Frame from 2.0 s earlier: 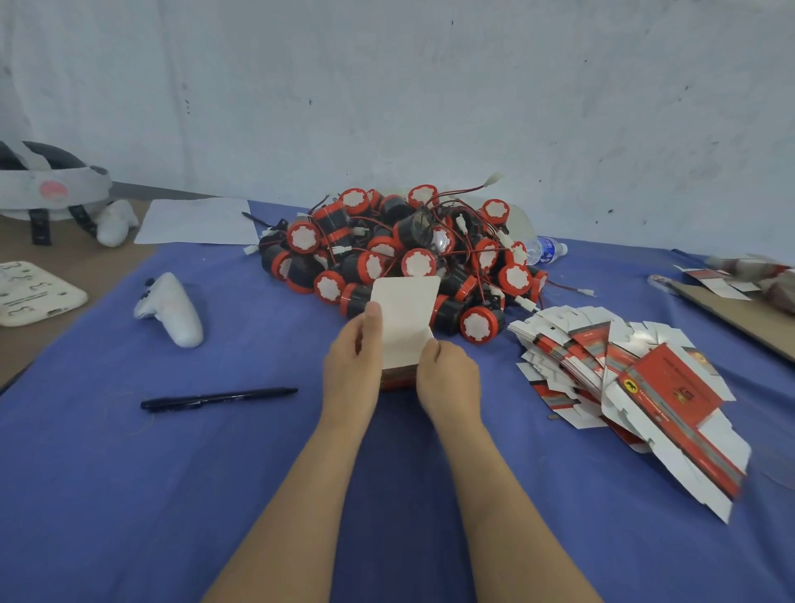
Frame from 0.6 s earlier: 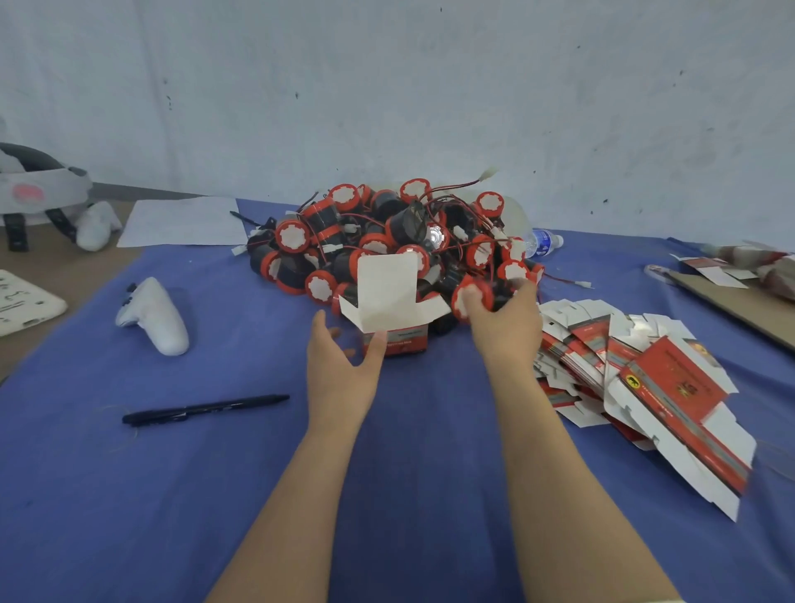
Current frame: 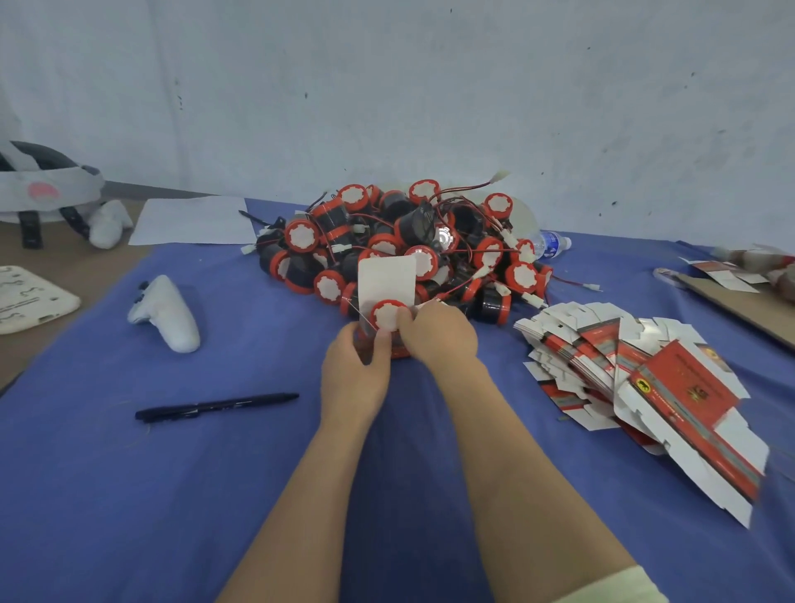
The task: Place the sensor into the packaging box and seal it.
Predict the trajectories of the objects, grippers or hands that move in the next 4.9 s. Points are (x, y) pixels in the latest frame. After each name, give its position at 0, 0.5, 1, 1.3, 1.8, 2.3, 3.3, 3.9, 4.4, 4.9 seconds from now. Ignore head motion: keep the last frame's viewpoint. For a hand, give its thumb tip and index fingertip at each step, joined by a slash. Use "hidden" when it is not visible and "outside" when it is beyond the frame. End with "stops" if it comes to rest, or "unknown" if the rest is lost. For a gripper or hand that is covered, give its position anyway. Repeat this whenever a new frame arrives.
red and white packaging box: (390, 331) (392, 358) (396, 362) stops
red and black wired sensor: (389, 320) (379, 350) stops
left hand: (381, 325)/(371, 322) (380, 337)/(355, 332) (378, 341)/(368, 330) (393, 338)/(373, 328) (396, 344)/(369, 328) (397, 344)/(370, 330) (396, 346)/(368, 326) (396, 345)/(368, 327) stops
right hand: (406, 306)/(419, 324) (474, 299)/(476, 304) (440, 293)/(450, 323) (413, 335)/(419, 360) (480, 289)/(456, 310) (470, 280)/(429, 297) (467, 299)/(487, 270) (464, 294)/(476, 288) (417, 336)/(411, 327) (397, 327)/(415, 367)

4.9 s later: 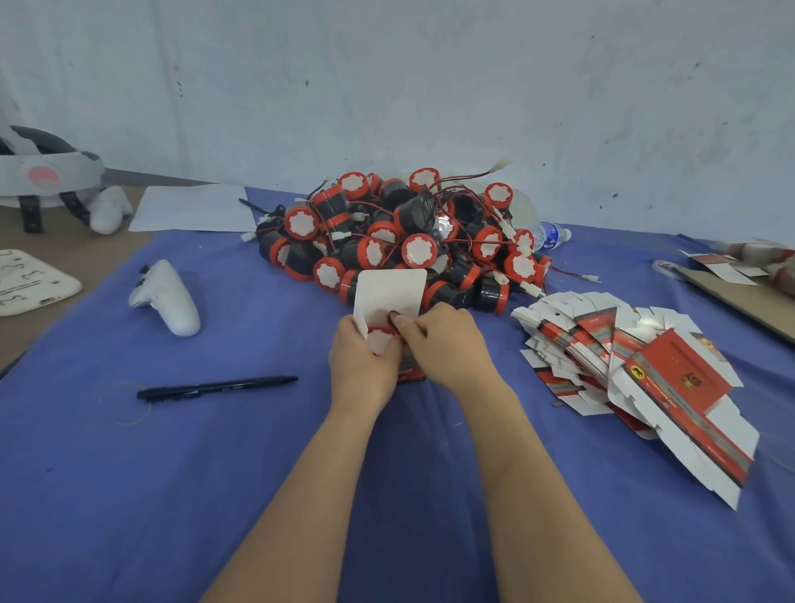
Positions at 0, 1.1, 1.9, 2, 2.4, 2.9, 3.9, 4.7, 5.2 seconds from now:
left hand: (392, 328)/(370, 316) (394, 335)/(371, 319) (409, 339)/(388, 320) (410, 338)/(388, 319) (406, 336)/(382, 321) (406, 337)/(382, 321) (404, 344)/(388, 329) (409, 336)/(383, 322) (411, 334)/(382, 322)
right hand: (394, 312)/(412, 352) (433, 346)/(417, 351) (445, 350)/(440, 356) (450, 344)/(446, 353) (441, 329)/(434, 319) (450, 320)/(460, 332) (398, 332)/(396, 309) (418, 318)/(459, 340) (430, 316)/(429, 318)

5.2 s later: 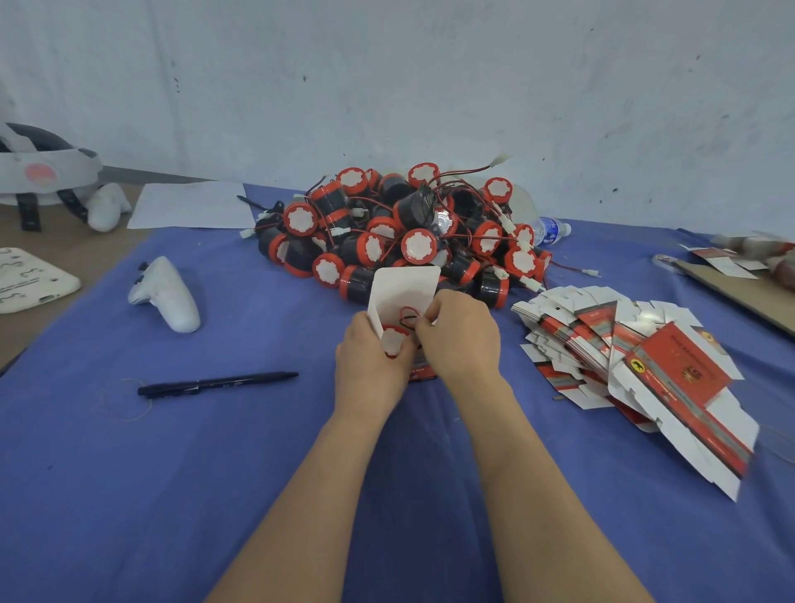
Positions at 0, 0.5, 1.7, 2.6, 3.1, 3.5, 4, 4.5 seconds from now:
left hand: (411, 329)/(382, 317) (408, 329)/(381, 320) (406, 327)/(376, 323) (404, 325)/(374, 323) (405, 328)/(379, 324) (396, 293)/(406, 303) (373, 327)/(370, 304) (401, 318)/(408, 321)
right hand: (430, 310)/(429, 313) (420, 311)/(428, 322) (434, 338)/(424, 334) (430, 337)/(429, 354) (423, 322)/(432, 317) (435, 325)/(444, 326) (432, 311)/(420, 325) (433, 335)/(409, 314)

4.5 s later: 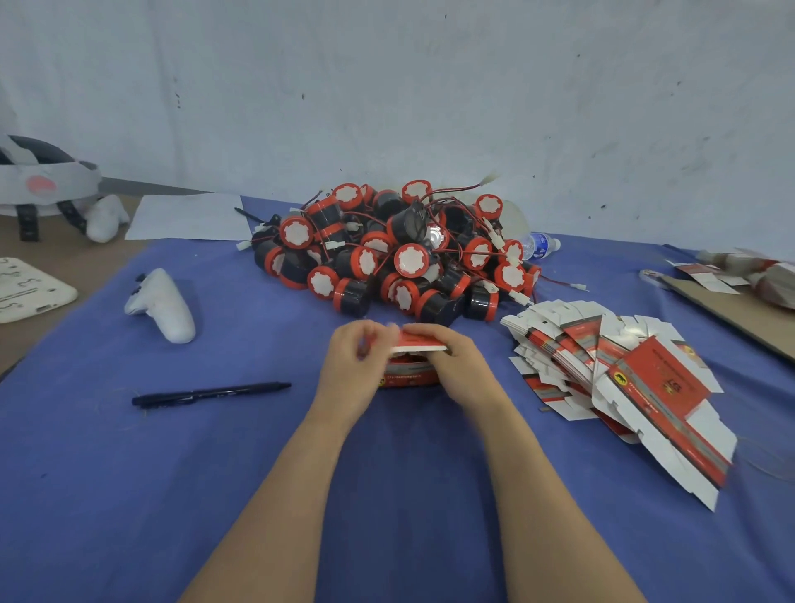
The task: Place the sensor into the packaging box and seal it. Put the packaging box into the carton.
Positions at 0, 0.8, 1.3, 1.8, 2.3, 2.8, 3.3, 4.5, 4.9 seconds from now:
red and white packaging box: (407, 358) (407, 360) (405, 361) (398, 355) (392, 352) (467, 322) hidden hidden hidden
flat red box blank: (661, 403) (661, 403) (661, 403) (661, 403) (661, 403) (661, 403) (661, 403) (673, 402) (676, 392)
left hand: (392, 330)/(398, 334) (397, 338)/(393, 334) (380, 334)/(400, 323) (370, 330)/(355, 314) (377, 337)/(371, 321) (452, 303)/(438, 271) unknown
right hand: (423, 347)/(400, 327) (413, 345)/(407, 334) (418, 333)/(400, 328) (410, 337)/(399, 337) (411, 342)/(407, 335) (494, 323)/(486, 311) unknown

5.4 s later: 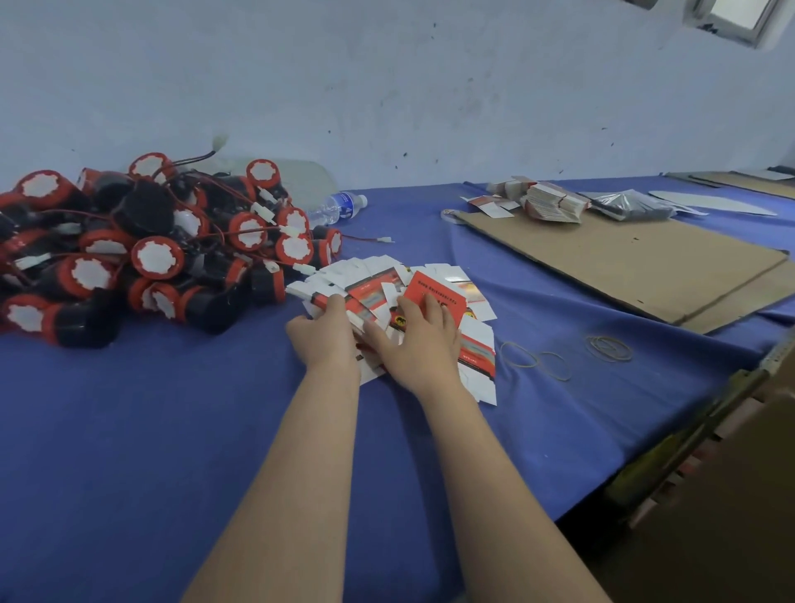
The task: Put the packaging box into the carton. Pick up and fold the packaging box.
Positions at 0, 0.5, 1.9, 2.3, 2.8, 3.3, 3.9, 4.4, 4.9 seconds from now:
red and white packaging box: hidden hidden hidden hidden hidden (378, 204) (394, 299) (388, 300) (374, 255)
bunch of flat box blanks: (354, 292) (354, 274) (315, 279) (288, 271) (289, 285) (356, 231) (371, 297) (362, 294) (386, 310)
flat red box blank: (432, 329) (437, 324) (487, 352) stops
left hand: (339, 301)/(334, 310) (350, 286)/(346, 293) (286, 292)/(295, 300) (270, 285)/(277, 289) (249, 309)/(253, 295) (336, 248)/(339, 233) (370, 291)/(351, 282) (355, 301)/(338, 283) (345, 274)/(357, 277)
right hand: (368, 319)/(399, 292) (367, 321)/(398, 286) (335, 298)/(347, 277) (331, 315)/(345, 289) (368, 281)/(353, 287) (422, 275)/(424, 244) (420, 336)/(425, 320) (426, 324)/(410, 318) (433, 304)/(436, 285)

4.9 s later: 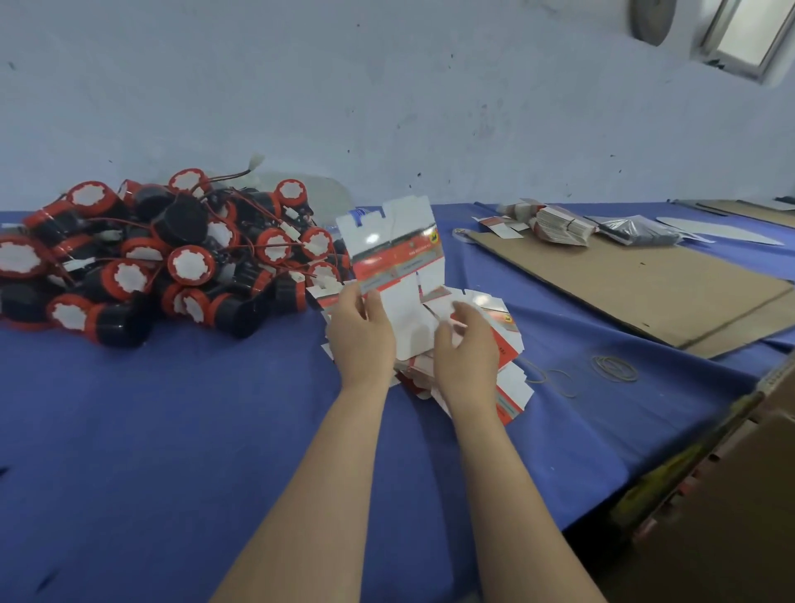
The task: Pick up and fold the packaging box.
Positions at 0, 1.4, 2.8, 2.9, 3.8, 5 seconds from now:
red and white packaging box: (395, 271) (62, 339) (145, 334) (137, 339) (174, 354) (195, 356)
left hand: (368, 288)/(378, 290) (36, 295)/(11, 343) (71, 326)/(106, 286) (50, 321)/(97, 289) (143, 361)/(145, 315) (162, 357)/(163, 300)
right hand: (448, 319)/(451, 300) (109, 331)/(106, 318) (164, 310)/(188, 263) (163, 316)/(174, 273) (183, 311)/(184, 300) (205, 363)/(183, 329)

